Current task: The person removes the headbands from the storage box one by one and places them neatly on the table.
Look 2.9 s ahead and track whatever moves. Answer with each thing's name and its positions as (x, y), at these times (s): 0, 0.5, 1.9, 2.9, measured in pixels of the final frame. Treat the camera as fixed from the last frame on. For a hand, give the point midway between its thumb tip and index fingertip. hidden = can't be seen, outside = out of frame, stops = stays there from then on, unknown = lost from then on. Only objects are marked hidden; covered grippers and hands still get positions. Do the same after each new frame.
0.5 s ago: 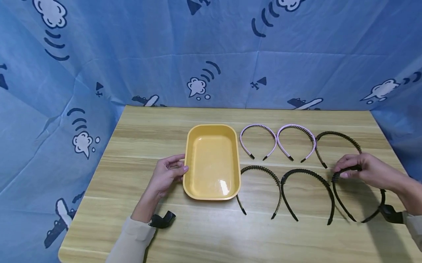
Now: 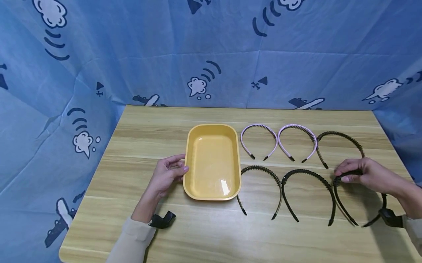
right hand: (345, 178) (343, 180) (342, 180) (341, 167)

